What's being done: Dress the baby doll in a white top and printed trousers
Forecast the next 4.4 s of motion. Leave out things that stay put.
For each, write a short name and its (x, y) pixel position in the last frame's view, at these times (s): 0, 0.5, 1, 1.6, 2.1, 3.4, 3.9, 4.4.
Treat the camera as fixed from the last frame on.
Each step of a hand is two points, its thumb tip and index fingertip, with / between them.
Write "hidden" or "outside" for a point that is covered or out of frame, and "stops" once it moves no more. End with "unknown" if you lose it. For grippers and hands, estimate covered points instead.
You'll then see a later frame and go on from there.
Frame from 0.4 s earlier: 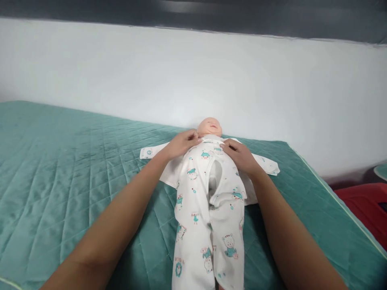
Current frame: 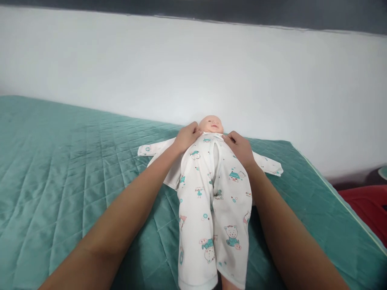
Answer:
baby doll: (212, 161) (212, 161) (211, 169) (214, 188) stops
printed baby trousers: (214, 205) (214, 206) (211, 199) (212, 211) (214, 213) (213, 209) (219, 235) (212, 222)
left hand: (201, 132)/(196, 134) (201, 134)/(198, 135) (190, 147)/(197, 140) (175, 283)/(181, 266) outside (217, 273)/(219, 272) outside outside
right hand: (223, 135)/(229, 144) (224, 137)/(228, 143) (231, 150)/(226, 142) (248, 277)/(249, 270) (204, 281)/(202, 288) (243, 286)/(236, 283) outside outside

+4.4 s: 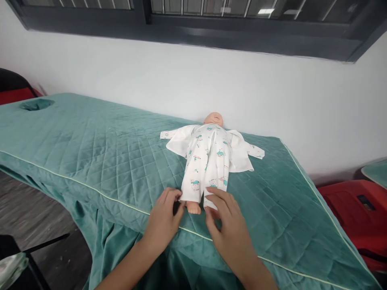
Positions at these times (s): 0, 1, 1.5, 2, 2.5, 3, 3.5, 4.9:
left hand: (183, 201)/(184, 198) (183, 165)/(188, 156) (201, 164)/(204, 156) (206, 164)/(206, 160) (200, 166)/(203, 161) (194, 171)/(199, 170) (176, 153)/(179, 148) (172, 145)/(171, 151)
right hand: (210, 208)/(205, 200) (232, 172)/(225, 166) (221, 170)/(215, 162) unknown

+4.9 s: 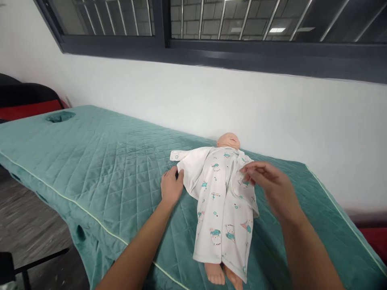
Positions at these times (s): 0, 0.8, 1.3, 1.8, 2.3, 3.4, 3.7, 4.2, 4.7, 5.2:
white long-sleeved baby top: (222, 171) (229, 168) (227, 174) stops
left hand: (182, 170)/(180, 176) (225, 198)/(230, 197) (226, 147)/(228, 149) (232, 143)/(234, 143) (228, 146)/(232, 145) (230, 148)/(230, 147) (236, 149)/(232, 148) (231, 150)/(231, 144) (225, 148)/(235, 148) (224, 152)/(231, 152)
right hand: (249, 167)/(244, 166) (239, 146)/(244, 155) (236, 148)/(234, 150) (237, 147)/(234, 147) (233, 149)/(231, 148) (230, 153)/(231, 150) (230, 155)/(231, 151) (229, 154)/(231, 150) (230, 154)/(232, 149) (230, 158)/(237, 161)

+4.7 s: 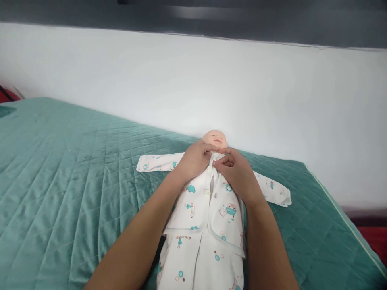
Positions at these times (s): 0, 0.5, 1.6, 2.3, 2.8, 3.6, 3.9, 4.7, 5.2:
left hand: (209, 153)/(221, 152) (206, 158)/(215, 159) (213, 175)/(214, 178) (212, 178)/(212, 180) (213, 180)/(209, 177) (209, 178)/(212, 173) (207, 178)/(211, 174) (210, 205)/(206, 205) (212, 204)/(213, 201)
right hand: (214, 161)/(217, 153) (214, 169)/(223, 173) (220, 182)/(217, 178) (210, 186)/(216, 177) (206, 188)/(214, 177) (206, 189)/(213, 178) (207, 189)/(216, 176) (217, 203)/(223, 216) (216, 199)/(216, 212)

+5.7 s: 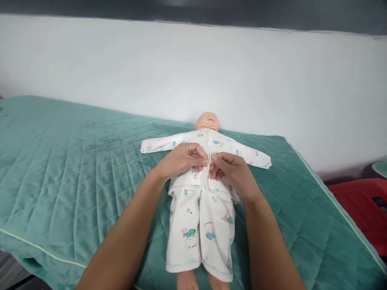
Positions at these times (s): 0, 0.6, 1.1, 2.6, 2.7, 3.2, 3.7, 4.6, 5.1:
left hand: (211, 163)/(206, 162) (205, 166)/(208, 163) (204, 165)/(205, 159) (206, 147)/(214, 141) (207, 143)/(213, 134) (207, 137)/(211, 128) (205, 136)/(209, 128) (144, 149)/(148, 141) (137, 161)/(142, 154)
right hand: (212, 155)/(212, 168) (214, 153)/(214, 160) (211, 154)/(213, 158) (214, 153)/(208, 145) (213, 153)/(207, 148) (213, 146)/(212, 135) unknown

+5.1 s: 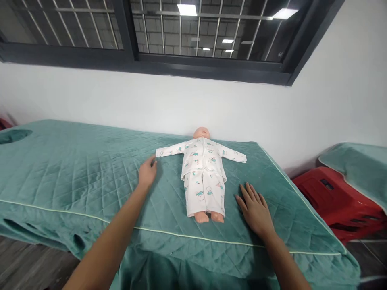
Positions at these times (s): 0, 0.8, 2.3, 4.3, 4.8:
left hand: (157, 161)/(158, 157) (188, 216)/(191, 215) (183, 216)/(186, 216) unknown
right hand: (237, 196)/(239, 185) (224, 214)/(223, 215) (206, 213)/(204, 213) unknown

